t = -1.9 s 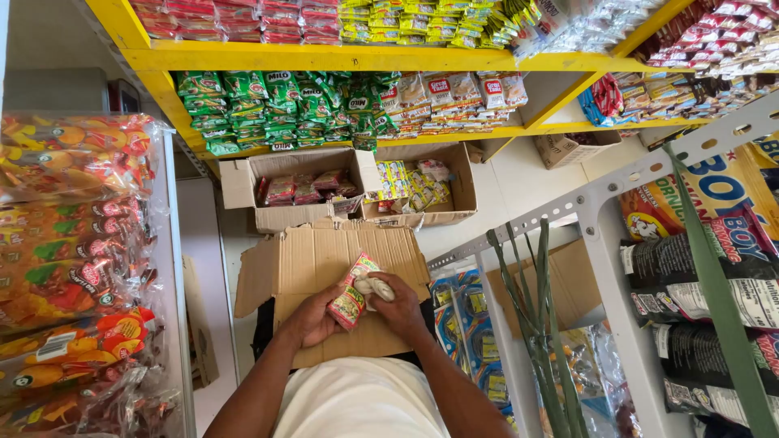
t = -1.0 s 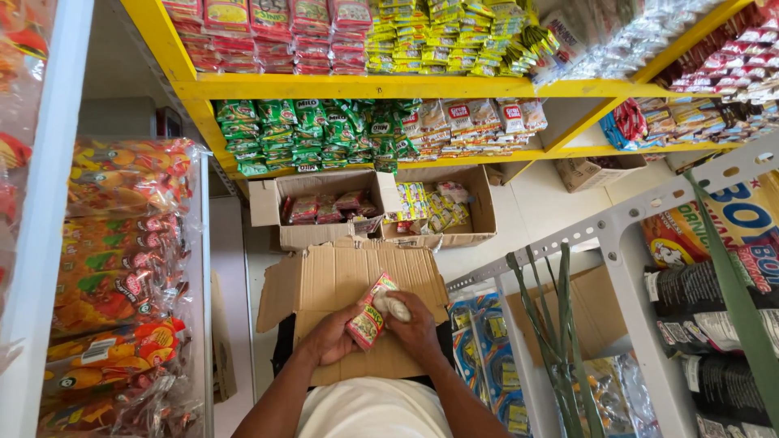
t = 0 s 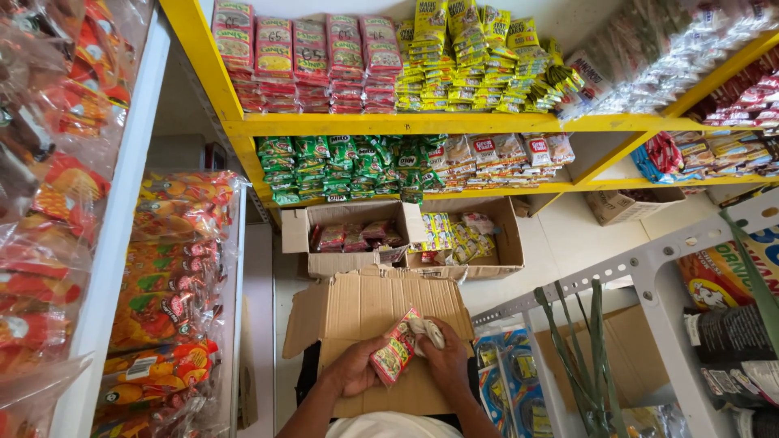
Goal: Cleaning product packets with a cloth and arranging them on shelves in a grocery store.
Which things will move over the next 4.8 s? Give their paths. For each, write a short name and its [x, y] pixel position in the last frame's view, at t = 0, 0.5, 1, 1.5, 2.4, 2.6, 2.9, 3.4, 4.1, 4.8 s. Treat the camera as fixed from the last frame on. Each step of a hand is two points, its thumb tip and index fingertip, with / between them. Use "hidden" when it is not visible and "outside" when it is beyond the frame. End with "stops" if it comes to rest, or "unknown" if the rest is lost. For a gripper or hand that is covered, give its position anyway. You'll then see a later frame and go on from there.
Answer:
crumpled white cloth: [426, 331] [421, 336] [423, 336] [428, 331] [420, 338] [423, 331] [412, 337] [409, 355] [409, 351] [409, 347]
left hand: [383, 341]/[401, 346] [383, 339]/[398, 336] [381, 337]/[398, 336] [382, 339]/[400, 334] [384, 341]/[398, 325] [379, 337]/[394, 331] stops
right hand: [420, 340]/[426, 322] [415, 347]/[421, 327] [417, 347]/[421, 325] [418, 338]/[429, 321] [412, 350]/[415, 327] [417, 341]/[424, 321] [403, 348]/[407, 329] [403, 371]/[401, 344] [404, 365]/[403, 341] [404, 360]/[403, 338]

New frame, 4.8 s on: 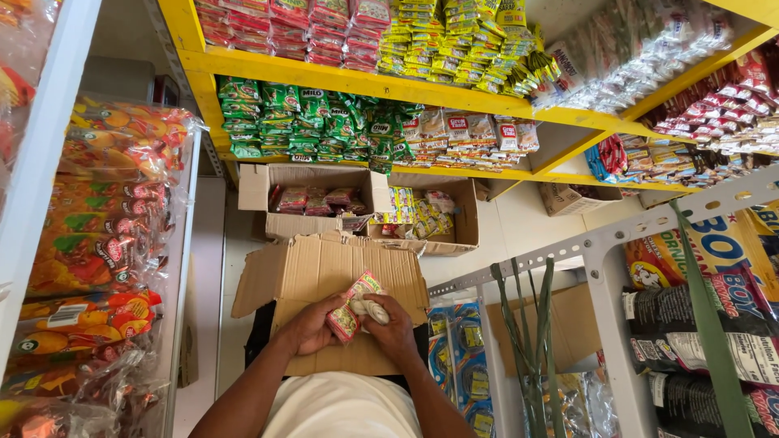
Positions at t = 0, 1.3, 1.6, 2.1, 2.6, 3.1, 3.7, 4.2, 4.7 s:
crumpled white cloth: [370, 309] [353, 321] [356, 305] [373, 296] [378, 288] [368, 299] [366, 303] [366, 301] [375, 294]
right hand: [363, 321]/[365, 300] [346, 333]/[347, 309] [351, 314]/[352, 294] [365, 305]/[373, 287] [369, 298]/[380, 282] [360, 309]/[368, 290] [359, 314]/[365, 293] [358, 312]/[364, 291] [368, 304]/[375, 286]

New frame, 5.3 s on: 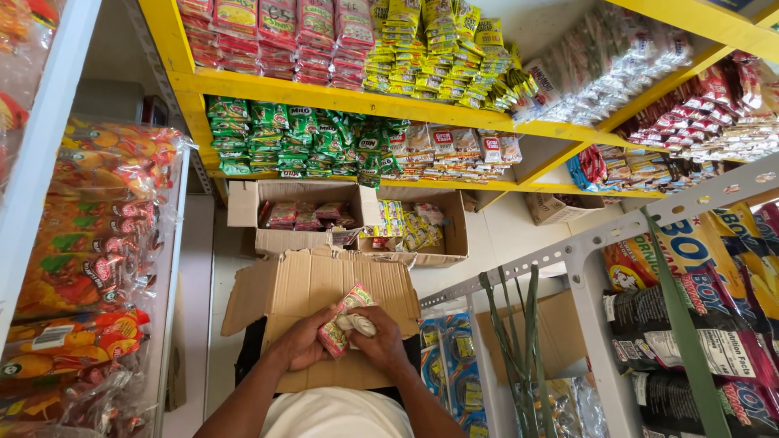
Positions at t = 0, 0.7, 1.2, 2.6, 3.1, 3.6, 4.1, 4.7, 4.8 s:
red and yellow snack packet bundle: [344, 321] [345, 322] [338, 320] [334, 320] [333, 320] [335, 319] [334, 323] [329, 332] [328, 328]
crumpled white cloth: [357, 324] [380, 296] [379, 296] [352, 323] [351, 321] [369, 325] [357, 321] [363, 310] [351, 319]
left hand: [332, 308]/[347, 318] [335, 316]/[349, 305] [326, 329]/[338, 304] [330, 310]/[337, 314] [330, 309]/[338, 308] [324, 307]/[338, 315] [329, 311]/[342, 310] [324, 302]/[346, 321] [321, 302]/[343, 318]
right hand: [352, 337]/[351, 314] [375, 299]/[380, 291] [367, 299]/[376, 287] [344, 332]/[347, 311] [339, 331]/[346, 311] [365, 325]/[366, 310] [347, 326]/[353, 305] [351, 318]/[364, 300] [339, 327]/[348, 307]

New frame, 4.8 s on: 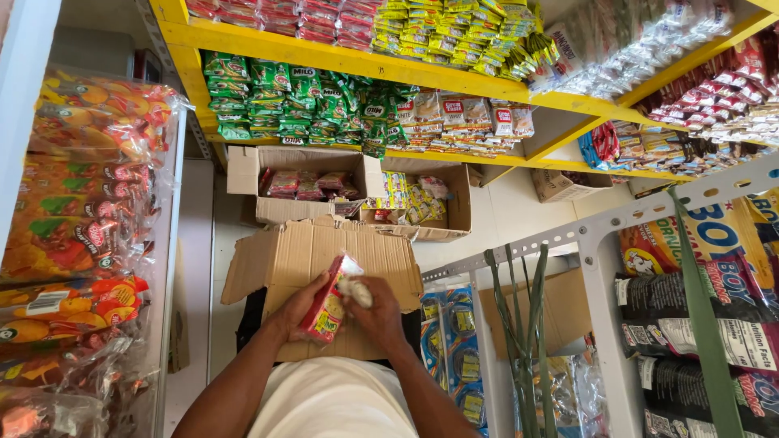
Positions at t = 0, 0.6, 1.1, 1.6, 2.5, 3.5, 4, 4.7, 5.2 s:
crumpled white cloth: [355, 291] [357, 283] [335, 316] [367, 281] [327, 321] [355, 301] [372, 301] [366, 287] [356, 306]
right hand: [342, 298]/[353, 279] [350, 290]/[355, 271] [325, 325]/[326, 302] [360, 289]/[365, 269] [327, 333]/[321, 308] [343, 311]/[348, 290] [363, 302]/[368, 288] [353, 298]/[359, 276] [353, 314]/[348, 295]

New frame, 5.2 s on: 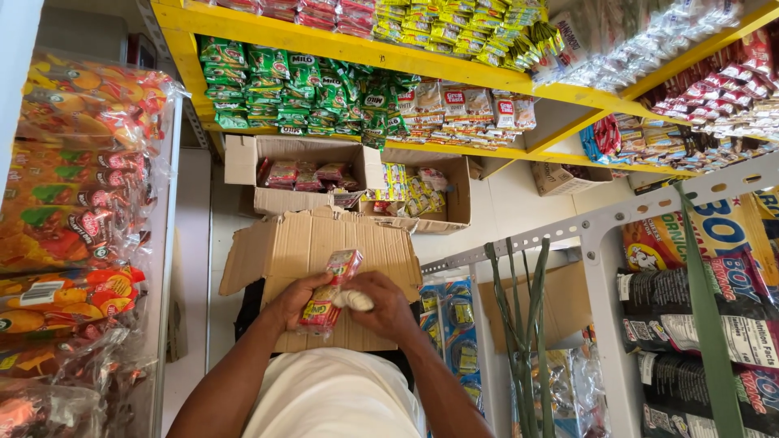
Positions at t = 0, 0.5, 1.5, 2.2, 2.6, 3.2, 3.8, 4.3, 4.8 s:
crumpled white cloth: [353, 299] [354, 297] [354, 299] [354, 297] [355, 290] [344, 285] [354, 275] [337, 305] [378, 278]
left hand: [327, 277]/[336, 283] [328, 277]/[336, 282] [329, 279]/[336, 270] [326, 269]/[336, 270] [320, 261]/[345, 270] [319, 267]/[339, 276] [320, 267]/[339, 274] [319, 261]/[337, 274] [324, 266]/[345, 277]
right hand: [350, 308]/[345, 288] [350, 307]/[345, 286] [345, 309]/[347, 288] [342, 301]/[346, 279] [339, 297]/[346, 273] [332, 299]/[339, 276] [349, 284]/[352, 262] [323, 315]/[326, 293] [364, 284]/[371, 264]

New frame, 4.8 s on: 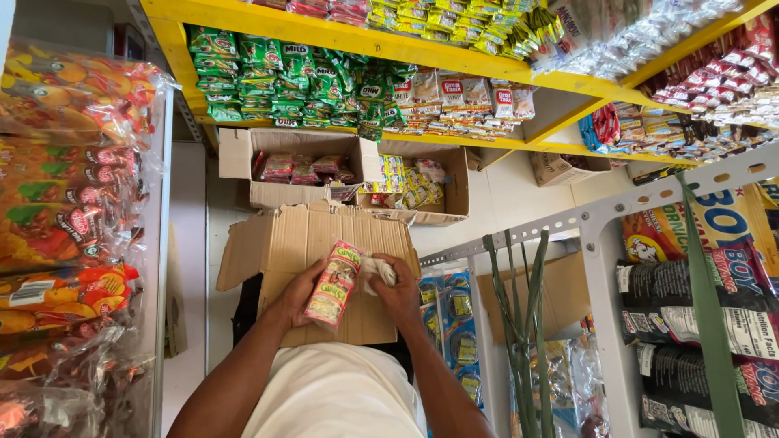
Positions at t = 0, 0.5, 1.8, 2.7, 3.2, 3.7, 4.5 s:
red and yellow snack packet bundle: [335, 285] [343, 279] [342, 280] [344, 280] [345, 282] [345, 286] [350, 279]
crumpled white cloth: [380, 273] [364, 298] [383, 267] [375, 280] [376, 277] [381, 275] [389, 270]
left hand: [325, 260]/[346, 271] [333, 253]/[357, 271] [331, 261]/[346, 272] [339, 271]/[348, 265] [337, 273]/[346, 269] [337, 274]/[348, 272] [342, 270]/[355, 271]
right hand: [366, 279]/[372, 258] [356, 309]/[358, 286] [374, 268]/[384, 256] [365, 287]/[371, 269] [365, 284]/[374, 266] [371, 284]/[377, 263] [385, 266]/[388, 258]

